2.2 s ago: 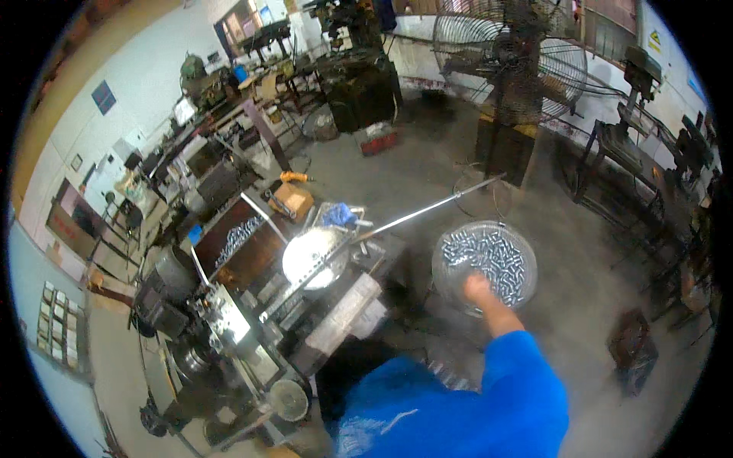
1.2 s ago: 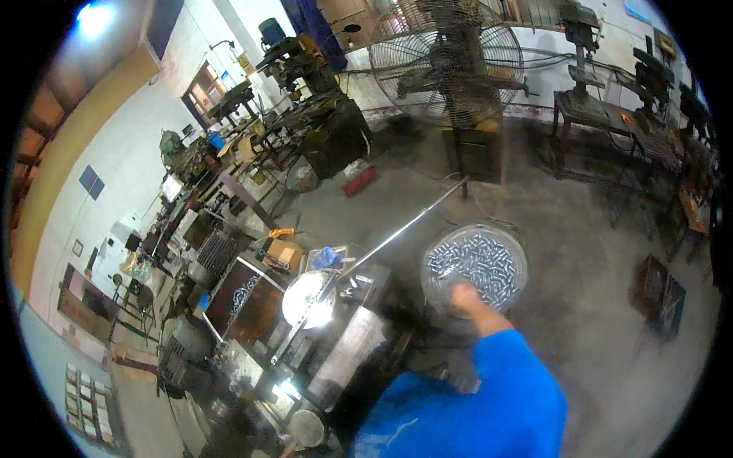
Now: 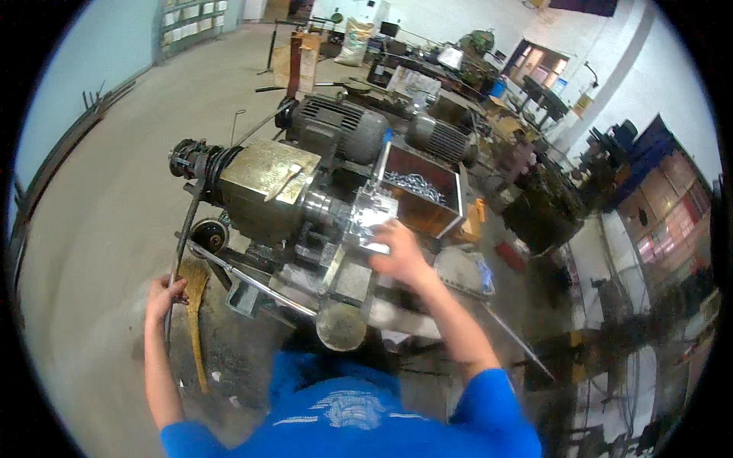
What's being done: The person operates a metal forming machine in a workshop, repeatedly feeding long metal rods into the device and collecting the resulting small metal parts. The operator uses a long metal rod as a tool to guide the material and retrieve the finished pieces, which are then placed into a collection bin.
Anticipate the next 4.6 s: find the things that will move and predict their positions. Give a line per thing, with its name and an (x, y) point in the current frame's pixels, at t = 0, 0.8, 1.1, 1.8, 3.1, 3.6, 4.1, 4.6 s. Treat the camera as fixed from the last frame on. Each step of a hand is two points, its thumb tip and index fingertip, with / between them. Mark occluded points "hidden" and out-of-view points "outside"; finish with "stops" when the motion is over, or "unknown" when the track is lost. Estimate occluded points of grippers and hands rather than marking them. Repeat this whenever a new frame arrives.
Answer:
long curved steel clamping lever: (180, 252) (178, 252) (168, 280) (137, 252) (159, 261) stops
steel cross-slide lever with round hub: (261, 286) (261, 286) (261, 286) (261, 286) (246, 279) (242, 279) (252, 281) (254, 285)
long straight steel feed lever: (519, 341) (519, 341) (519, 341) (519, 341) (451, 365) (461, 367) (519, 336) (519, 337)
small steel pin 1: (373, 231) (332, 208) stops
left hand: (182, 280)/(182, 282) (181, 292)/(172, 283) (172, 347)/(160, 336) (136, 276)/(134, 267) (214, 252)/(212, 252) (209, 253)/(208, 255) (205, 256)/(212, 261) (253, 302)/(245, 303)
right hand: (375, 257)/(371, 246) (333, 219)/(337, 214) (333, 219)/(338, 214) (343, 227)/(340, 219) (439, 386)/(438, 381) (450, 388)/(452, 386) (494, 332)/(513, 319) (432, 370)/(436, 360)

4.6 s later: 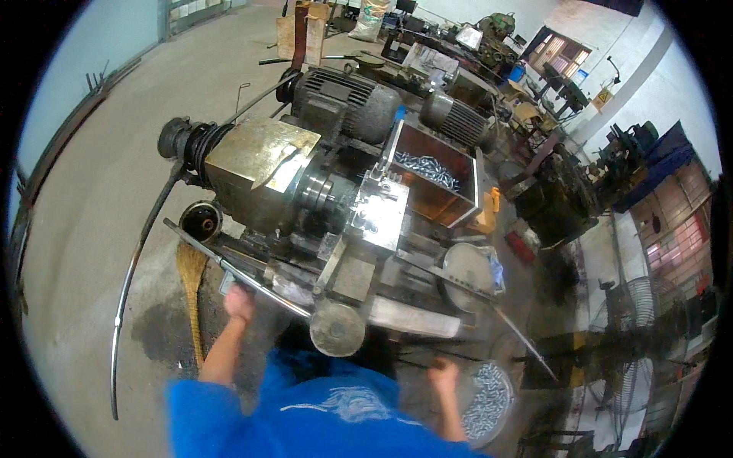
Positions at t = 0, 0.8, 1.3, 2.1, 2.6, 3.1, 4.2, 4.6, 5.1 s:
long curved steel clamping lever: (131, 269) (131, 252) (163, 249) (177, 225) (155, 231) (165, 239) (165, 239) (155, 274) (126, 270)
small steel pin 1: (333, 197) (322, 196) (403, 188) hidden hidden hidden hidden hidden hidden
small steel pin 2: hidden hidden hidden hidden (464, 395) (463, 360) (345, 202) (336, 200) (332, 198)
left hand: (247, 289)/(239, 290) (119, 274)/(114, 275) (166, 284)/(165, 283) (161, 258)/(162, 271) (151, 261)/(153, 264) (217, 264)/(214, 246) (216, 274)/(212, 261) (164, 335)/(156, 334) (116, 314)/(114, 307)
right hand: (432, 367)/(436, 357) (327, 215)/(328, 207) (394, 207)/(399, 201) (471, 408)/(473, 410) (460, 395)/(463, 397) (460, 363)/(459, 356) (344, 246)/(339, 231) (341, 217)/(335, 208) (336, 213)/(337, 207)

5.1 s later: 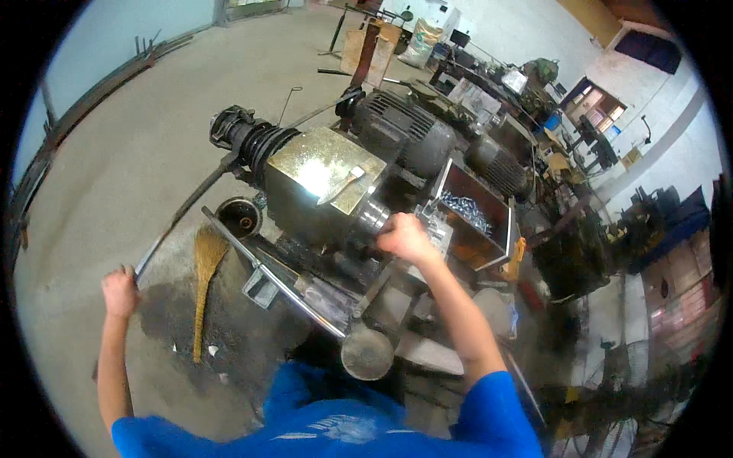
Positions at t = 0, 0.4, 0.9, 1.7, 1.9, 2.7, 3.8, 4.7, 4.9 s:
long curved steel clamping lever: (155, 246) (178, 252) (178, 252) (178, 252) (178, 252) (178, 252) (178, 252) (239, 224) (235, 237)
long straight steel feed lever: (527, 389) (527, 389) (527, 389) (441, 410) (441, 409) (522, 391) stops
shiny steel tool slide block: (429, 240) (429, 240) (429, 240) (410, 237) (411, 238) (425, 243) stops
small steel pin 2: (386, 226) (389, 225) (389, 225) (389, 225) (389, 225) (389, 225) (385, 220) (500, 225) hidden
left hand: (129, 285)/(128, 278) (168, 249)/(164, 237) (241, 284)/(238, 276) (236, 235)/(235, 238) (237, 234)/(237, 240) (251, 277)/(239, 268) (161, 215)/(156, 208) (193, 259)/(193, 253) (182, 254)/(179, 253)
right hand: (385, 240)/(385, 234) (428, 268)/(427, 248) (515, 384)/(527, 374) (418, 422)/(421, 416) (418, 423)/(421, 417) (454, 396)/(466, 384) (380, 244)/(383, 235) (478, 244)/(487, 226) (462, 303)/(473, 282)

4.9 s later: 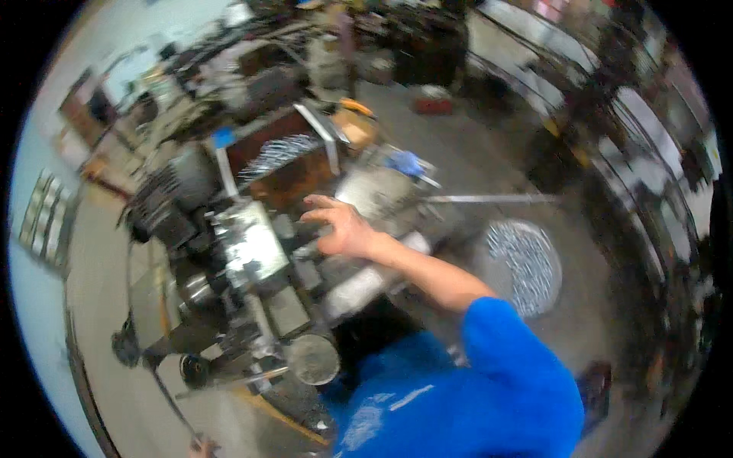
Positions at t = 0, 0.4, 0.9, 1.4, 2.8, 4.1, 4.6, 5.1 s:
long curved steel clamping lever: (178, 412) (174, 385) (180, 409) (186, 437) (197, 447) (190, 454) stops
long straight steel feed lever: (493, 198) (493, 198) (493, 198) (493, 198) (493, 198) (493, 198) (504, 218) (448, 300)
shiny steel tool slide block: (249, 243) (249, 243) (249, 243) (249, 243) (249, 243) (249, 243) (249, 250) (220, 273)
small steel pin 3: hidden (491, 272) (487, 266) (496, 232) (213, 279) (218, 275) stops
left hand: (204, 435)/(204, 435) (202, 415)/(208, 417) (201, 429)/(205, 425) (214, 437)/(215, 429) outside (258, 391)/(251, 391) (211, 395)/(214, 394) (207, 386)/(208, 385)
right hand: (324, 240)/(308, 217) (485, 280)/(490, 271) (485, 270)/(491, 266) (494, 237)/(489, 235) (219, 286)/(221, 276) (345, 248)/(326, 233) (506, 226)/(513, 219) (462, 322)/(456, 317)

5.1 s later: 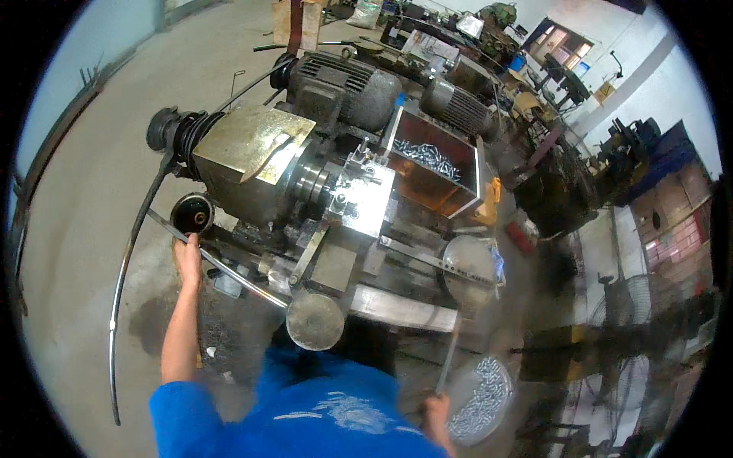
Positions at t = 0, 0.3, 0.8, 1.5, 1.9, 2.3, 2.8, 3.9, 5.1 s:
long curved steel clamping lever: (124, 263) (124, 263) (124, 263) (124, 263) (124, 263) (124, 263) (149, 264) (147, 236) (142, 208)
long straight steel feed lever: (443, 376) (443, 375) (520, 345) (517, 355) (517, 355) (517, 355) (517, 355) (520, 344) (529, 352)
shiny steel tool slide block: (362, 197) (370, 199) (384, 206) (379, 206) (379, 206) (379, 206) (379, 206) (393, 210) (380, 201)
left hand: (193, 236)/(192, 236) (194, 232)/(196, 237) (206, 236)/(206, 237) (238, 281)/(227, 281) (234, 289)/(223, 282) (159, 278)/(155, 271) (162, 303)/(147, 305) (142, 274)/(146, 274) (146, 259)/(147, 258)
right hand: (427, 397)/(424, 391) (426, 399)/(425, 391) (515, 350)/(524, 344) (429, 368)/(432, 359) (444, 310)/(444, 292) (336, 211)/(333, 198) (330, 205)/(335, 197) (514, 362)/(515, 357) (484, 374)/(498, 368)

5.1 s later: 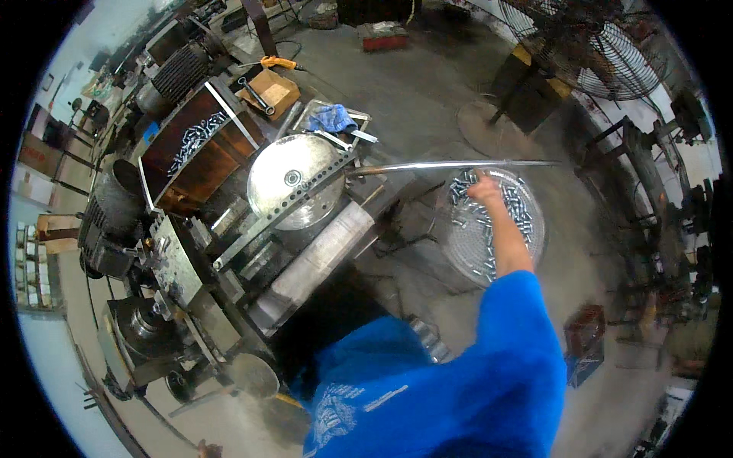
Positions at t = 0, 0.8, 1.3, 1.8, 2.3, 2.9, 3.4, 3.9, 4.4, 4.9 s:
long curved steel clamping lever: (166, 426) (167, 421) (178, 440) (189, 446) (185, 453) outside outside outside stops
long straight steel feed lever: (452, 164) (452, 164) (452, 164) (452, 164) (452, 164) (452, 164) (452, 164) (452, 164) (467, 157) (419, 270)
shiny steel tool slide block: (178, 261) (178, 261) (178, 261) (178, 261) (178, 261) (178, 261) (178, 261) (178, 261) (225, 205) (186, 252)
small steel pin 4: hidden (474, 210) (459, 214) (196, 311) (147, 322) (149, 321) (145, 320) (144, 329) stops
left hand: (201, 437)/(203, 434) (205, 442)/(208, 437) (206, 446)/(208, 445) (206, 439)/(210, 437) (207, 439)/(210, 438) outside outside (242, 384)/(234, 385) (224, 394)/(220, 393) (190, 396)/(192, 391)
right hand: (472, 192)/(479, 169) (469, 215)/(475, 205) (463, 214)/(460, 213) (251, 299)/(232, 291) (167, 308)/(166, 299) (163, 309)/(161, 293) (163, 303)/(164, 290) (214, 254)/(200, 248) (476, 163)/(482, 156) (438, 294)/(432, 286)

